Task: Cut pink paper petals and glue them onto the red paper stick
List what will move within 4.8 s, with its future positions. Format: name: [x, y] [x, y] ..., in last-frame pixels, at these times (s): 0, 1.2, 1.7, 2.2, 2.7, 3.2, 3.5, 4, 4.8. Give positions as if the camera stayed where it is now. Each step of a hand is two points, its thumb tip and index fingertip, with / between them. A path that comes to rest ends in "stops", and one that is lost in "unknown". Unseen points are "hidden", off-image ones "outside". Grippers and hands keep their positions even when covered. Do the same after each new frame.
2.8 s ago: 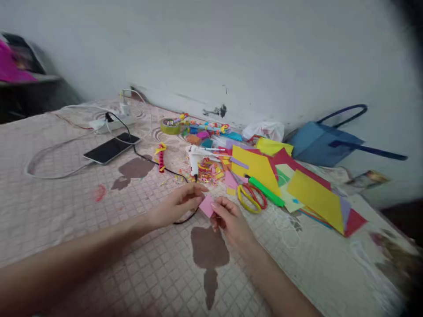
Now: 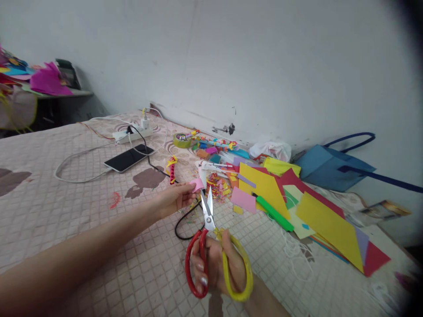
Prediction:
red and yellow scissors: [213, 242] [217, 239] [216, 241] [216, 242] [217, 241] [218, 241] [218, 240] [245, 207] [253, 211]
small pink paper piece: [197, 185] [202, 192] [202, 192] [202, 193] [201, 193] [201, 194] [200, 193] [204, 200] [211, 218]
left hand: [196, 187]/[196, 188] [201, 194]/[198, 197] [202, 195]/[197, 198] [202, 196]/[197, 197] [203, 196]/[199, 198] [202, 196]/[196, 198] [201, 196]/[196, 198] [205, 203]/[200, 207] [213, 220]/[212, 219]
right hand: [227, 230]/[195, 253] [227, 227]/[204, 249] [225, 228]/[205, 251] [226, 230]/[205, 254] [227, 228]/[206, 254] [225, 230]/[207, 252] [225, 228]/[207, 249] [247, 211]/[252, 203] [238, 210]/[236, 210]

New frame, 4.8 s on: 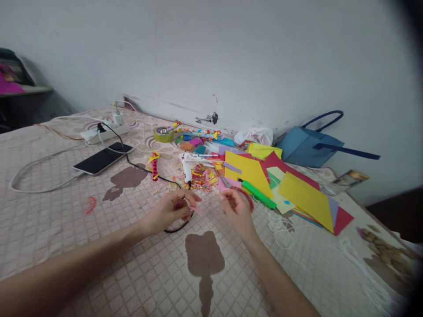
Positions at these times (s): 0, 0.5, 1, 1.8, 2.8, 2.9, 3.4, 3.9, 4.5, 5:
small pink paper piece: [194, 208] [202, 207] [199, 211] [199, 213] [195, 212] [196, 212] [196, 214] [198, 217] [196, 214] [199, 214]
left hand: [196, 210]/[196, 209] [198, 207]/[195, 210] [193, 214]/[201, 205] [199, 210]/[195, 212] [200, 213]/[194, 218] [200, 214]/[194, 218] [201, 212]/[194, 219] [199, 212]/[195, 220] [201, 220]/[195, 225] [198, 212]/[193, 220]
right hand: [221, 196]/[220, 197] [202, 212]/[206, 216] [204, 209]/[208, 215] [203, 211]/[202, 219] [201, 213]/[202, 221] [201, 214]/[202, 221] [207, 208]/[203, 222] [201, 214]/[202, 223] [201, 215]/[204, 223] [198, 215]/[200, 225]

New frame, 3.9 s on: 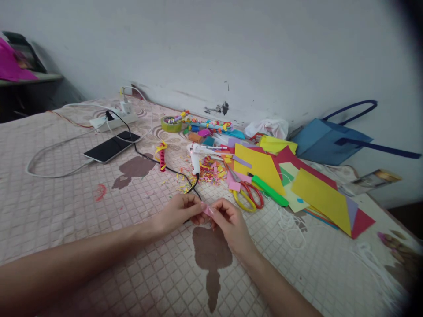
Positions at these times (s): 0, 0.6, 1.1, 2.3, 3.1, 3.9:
small pink paper piece: [207, 210] [205, 208] [208, 208] [206, 206] [206, 209] [206, 202]
left hand: [209, 206]/[203, 214] [210, 214]/[203, 219] [208, 205]/[202, 213] [208, 204]/[200, 212] [207, 207]/[198, 212] [207, 202]/[200, 203]
right hand: [210, 208]/[211, 217] [210, 209]/[213, 217] [207, 209]/[209, 219] [212, 204]/[211, 214] [211, 205]/[212, 212] [244, 190]/[243, 186]

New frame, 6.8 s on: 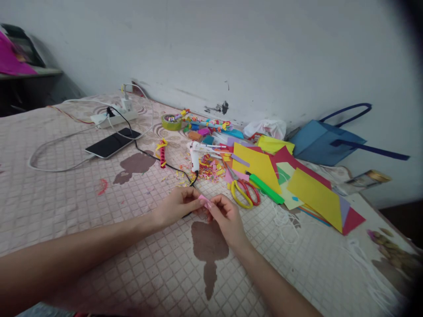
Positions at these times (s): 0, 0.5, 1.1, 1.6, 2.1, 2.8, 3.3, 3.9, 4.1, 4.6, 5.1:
small pink paper piece: [204, 202] [204, 202] [205, 201] [203, 203] [203, 203] [206, 202] [208, 199] [205, 201] [203, 192] [199, 184] [199, 187]
left hand: [208, 202]/[204, 205] [208, 202]/[203, 207] [207, 201]/[203, 206] [209, 204]/[204, 208] [208, 206]/[203, 212] [207, 201]/[202, 210] [205, 205]/[206, 199] [207, 203]/[199, 208] [205, 194]/[197, 199] [201, 184]/[195, 193] [204, 190]/[195, 195]
right hand: [208, 203]/[209, 209] [208, 203]/[209, 210] [209, 203]/[209, 209] [209, 204]/[210, 212] [209, 205]/[210, 214] [206, 205]/[209, 213] [214, 198]/[212, 208] [219, 197]/[217, 204] [238, 188]/[242, 189] [242, 186]/[247, 182] [225, 190]/[230, 194]

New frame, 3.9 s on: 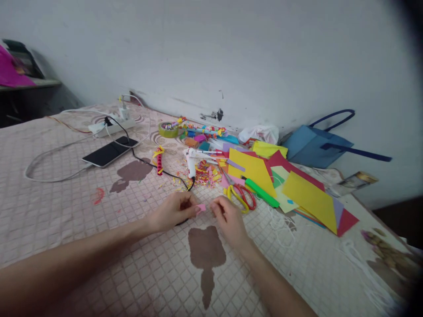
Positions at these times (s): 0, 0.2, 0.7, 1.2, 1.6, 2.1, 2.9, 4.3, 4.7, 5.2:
red and yellow scissors: [238, 192] [233, 190] [238, 190] [235, 193] [220, 205] [223, 205] [226, 202] [223, 205] [225, 204] [222, 206]
small pink paper piece: [201, 208] [198, 199] [194, 191] [195, 195] [202, 213] [205, 211] [205, 206] [205, 211] [204, 209] [199, 192]
left hand: [203, 210]/[196, 214] [201, 200]/[193, 206] [197, 191]/[192, 200] [200, 197]/[191, 202] [204, 216]/[196, 220] [209, 211]/[201, 217] [209, 210]/[200, 215] [208, 212]/[201, 218] [207, 208]/[199, 213] [200, 192]/[196, 195]
right hand: [215, 203]/[214, 210] [233, 193]/[238, 194] [238, 191]/[243, 188] [220, 196]/[225, 200] [204, 211]/[211, 207] [208, 207]/[216, 205] [210, 204]/[220, 204] [207, 207]/[215, 207] [209, 205]/[216, 207] [214, 205]/[214, 208]

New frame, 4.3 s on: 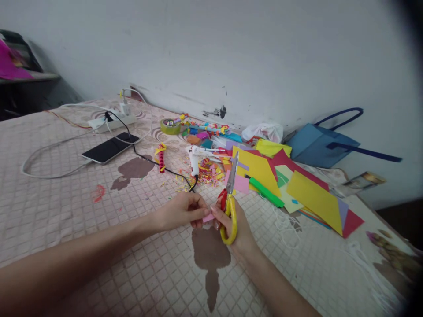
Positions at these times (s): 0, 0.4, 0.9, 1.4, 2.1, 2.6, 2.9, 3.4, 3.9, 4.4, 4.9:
red and yellow scissors: [229, 204] [231, 203] [229, 205] [225, 211] [216, 215] stops
small pink paper piece: [210, 210] [208, 208] [204, 190] [206, 174] [199, 174] stops
left hand: [214, 212]/[206, 217] [212, 207]/[204, 211] [204, 190]/[200, 193] [208, 174]/[202, 180] [198, 172]/[197, 179] stops
right hand: [212, 206]/[220, 206] [214, 204]/[221, 205] [220, 204]/[219, 207] [216, 209]/[217, 218] [204, 213]/[211, 220] stops

